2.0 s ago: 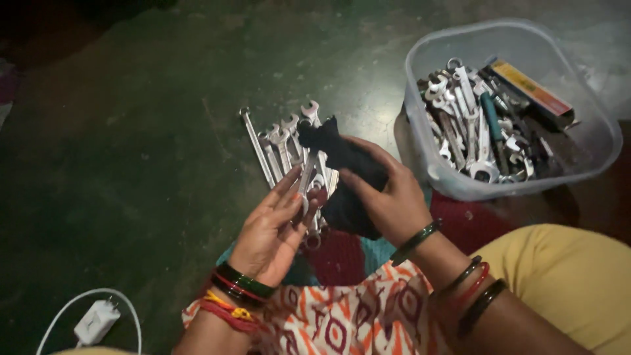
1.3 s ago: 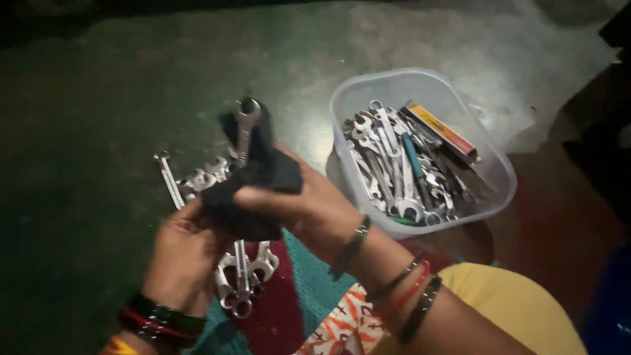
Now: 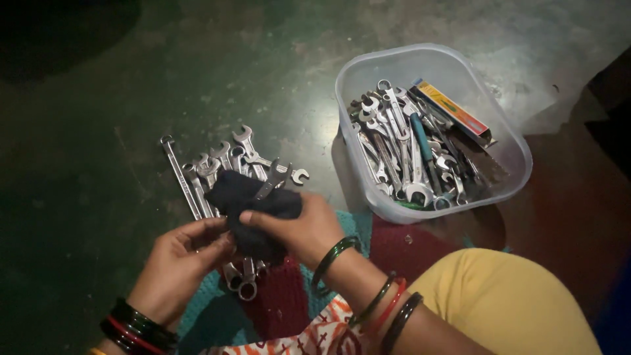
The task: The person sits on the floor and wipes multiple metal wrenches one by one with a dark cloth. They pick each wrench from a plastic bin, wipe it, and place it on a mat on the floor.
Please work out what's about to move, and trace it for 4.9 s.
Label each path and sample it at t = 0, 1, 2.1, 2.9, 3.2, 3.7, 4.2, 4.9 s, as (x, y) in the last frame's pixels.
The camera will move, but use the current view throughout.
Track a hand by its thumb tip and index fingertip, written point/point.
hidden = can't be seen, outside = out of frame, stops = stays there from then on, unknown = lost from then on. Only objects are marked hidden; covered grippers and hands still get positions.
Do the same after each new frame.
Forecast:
dark cloth: (252, 212) (281, 204) (247, 238) (280, 191) (266, 211) (266, 207) (285, 190) (267, 215)
small open-ended wrench: (262, 193) (264, 235) (260, 223) (263, 224) (267, 218) (268, 218) (268, 219) (269, 224)
left hand: (227, 238)/(234, 226) (241, 270)/(249, 260) (239, 259)/(243, 250) (242, 255)/(246, 246) (243, 256)/(248, 246) (239, 259)/(236, 242) (237, 254)/(240, 241) (242, 260)/(247, 248)
right hand: (248, 220)/(262, 208) (278, 202)/(282, 205) (243, 248)/(249, 247) (276, 192)/(282, 191) (264, 207)/(269, 212) (263, 205)/(269, 207) (282, 186)/(286, 185) (265, 216)/(279, 219)

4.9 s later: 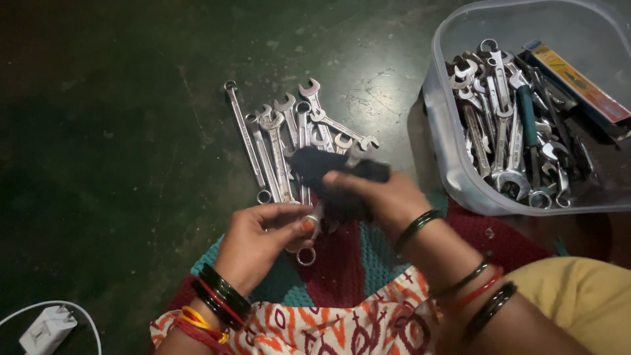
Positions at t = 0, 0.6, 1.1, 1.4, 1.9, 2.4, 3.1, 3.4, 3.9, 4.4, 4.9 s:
dark cloth: (335, 179) (325, 200) (349, 188) (358, 192) (490, 132) (512, 125) (496, 125) (509, 113) (501, 107) (364, 181) (363, 175)
small open-ended wrench: (333, 189) (330, 178) (319, 186) (309, 195) (337, 193) (367, 192) stops
large open-ended wrench: hidden hidden hidden hidden hidden hidden hidden hidden (460, 132) (333, 220) (331, 215)
left hand: (306, 222)/(310, 211) (292, 208)/(296, 198) (295, 210)/(296, 199) (294, 216)/(293, 199) (339, 189)/(337, 172) (482, 148)/(480, 139) (471, 136)/(446, 112) (488, 136)/(458, 112) (445, 129)/(438, 102) (315, 207)/(332, 213) (300, 204)/(307, 201)
right hand: (335, 181)/(346, 185) (314, 201)/(323, 205) (356, 161)/(373, 160) (365, 194)/(360, 174) (488, 117)/(505, 102) (519, 134)/(522, 118) (495, 150)/(519, 120) (505, 139)/(528, 110) (507, 138)/(526, 95) (392, 209)/(372, 164) (386, 207)/(373, 170)

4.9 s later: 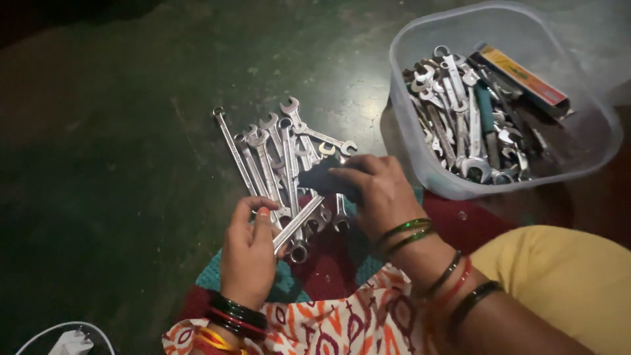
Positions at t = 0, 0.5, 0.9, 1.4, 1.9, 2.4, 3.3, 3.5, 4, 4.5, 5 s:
dark cloth: (325, 177) (321, 183) (316, 182) (310, 194) (334, 219) (335, 214) (324, 199) (317, 203) (321, 205) (313, 210) (296, 192)
large open-ended wrench: (300, 220) (298, 220) (295, 221) (290, 220) (313, 214) (310, 209) (299, 193) (294, 194) (303, 193) (301, 190) (273, 183)
left hand: (268, 213)/(276, 209) (264, 209)/(272, 207) (264, 211)/(270, 211) (276, 218)/(281, 218) (296, 228)/(297, 243) (297, 229)/(293, 243) (288, 224)/(297, 222) (291, 224)/(298, 224) (287, 223)/(301, 223) (280, 221)/(294, 225) (270, 223)/(283, 207)
right hand: (351, 205)/(334, 172) (350, 203)/(327, 172) (354, 202)/(327, 169) (304, 193)/(310, 181) (326, 180)/(340, 172) (324, 182)/(332, 168) (326, 166)/(326, 168) (317, 172)/(309, 183) (319, 171)/(317, 176) (315, 169)/(311, 178) (295, 201)/(305, 155)

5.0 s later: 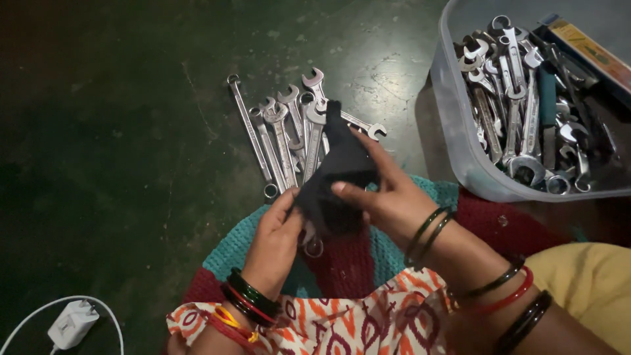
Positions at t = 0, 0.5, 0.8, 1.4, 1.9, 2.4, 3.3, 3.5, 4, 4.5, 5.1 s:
dark cloth: (337, 177) (358, 164) (332, 196) (342, 182) (359, 173) (363, 167) (413, 134) (346, 175) (359, 171) (363, 168) (334, 198)
large open-ended wrench: (311, 166) (346, 181) (344, 174) (344, 172) (343, 177) (340, 180) (356, 168) (349, 152) (354, 160) (357, 166) (294, 180)
left hand: (303, 207)/(317, 191) (325, 209)/(339, 219) (314, 200)/(326, 218) (313, 205)/(324, 216) (314, 210)/(324, 215) (315, 207)/(326, 215) (323, 209)/(331, 205) (323, 217)/(328, 199) (331, 222)/(329, 206) (337, 233)/(336, 218) (300, 188)/(299, 166)
right hand: (338, 187)/(348, 138) (371, 158)/(362, 154) (333, 202)/(330, 195) (355, 179)/(347, 176) (368, 161)/(359, 163) (369, 155)/(362, 157) (418, 119)/(414, 121) (340, 181)/(341, 168) (357, 175)/(352, 174) (361, 169)/(354, 168) (338, 218)/(334, 192)

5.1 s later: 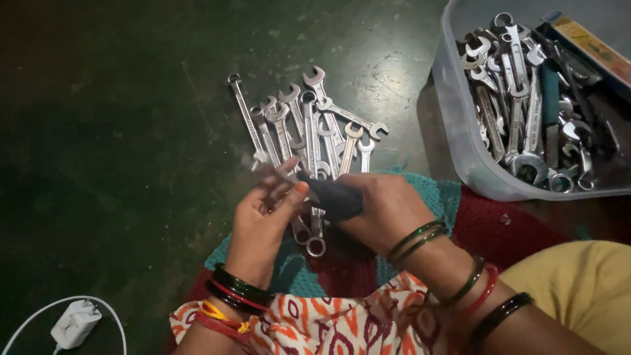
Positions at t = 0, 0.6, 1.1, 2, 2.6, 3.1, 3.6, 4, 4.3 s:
dark cloth: (333, 197) (344, 198) (343, 195) (334, 197) (377, 176) (410, 179) (402, 171) (376, 166) (325, 202)
large open-ended wrench: (294, 180) (309, 194) (307, 199) (309, 191) (314, 178) (342, 207) (346, 216) (334, 201) (323, 181)
left hand: (299, 188)/(299, 167) (282, 188)/(290, 184) (271, 190)/(283, 189) (309, 191)/(312, 190) (260, 178)/(270, 181) (287, 227)/(295, 230) (319, 234)/(330, 241) (320, 213)/(327, 223) (304, 227)/(314, 209)
right hand: (338, 217)/(334, 192) (364, 212)/(354, 183) (360, 213)/(349, 183) (352, 206)/(341, 187) (398, 193)/(381, 141) (422, 190)/(410, 170) (407, 170)/(397, 169) (389, 154)/(366, 153) (335, 216)/(327, 201)

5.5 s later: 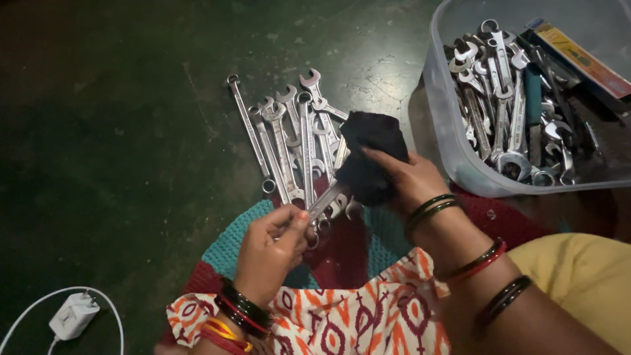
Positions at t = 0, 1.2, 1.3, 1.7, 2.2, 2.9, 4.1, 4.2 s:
dark cloth: (371, 156) (353, 171) (366, 161) (328, 192) (331, 195) (335, 193) (333, 194) (330, 197)
large open-ended wrench: (330, 195) (321, 192) (327, 187) (333, 167) (330, 171) (333, 169) (323, 166) (309, 176)
left hand: (304, 216)/(311, 231) (298, 206)/(305, 212) (301, 211)/(308, 209) (302, 212)/(310, 204) (308, 222)/(313, 207) (308, 220)/(316, 209) (299, 216)/(301, 198) (295, 208)/(291, 184)
right hand: (370, 150)/(366, 151) (346, 173)/(345, 164) (362, 159)/(360, 156) (321, 204)/(321, 194) (321, 210)/(322, 198) (328, 198)/(331, 189) (361, 203)/(342, 168) (361, 211)/(339, 184)

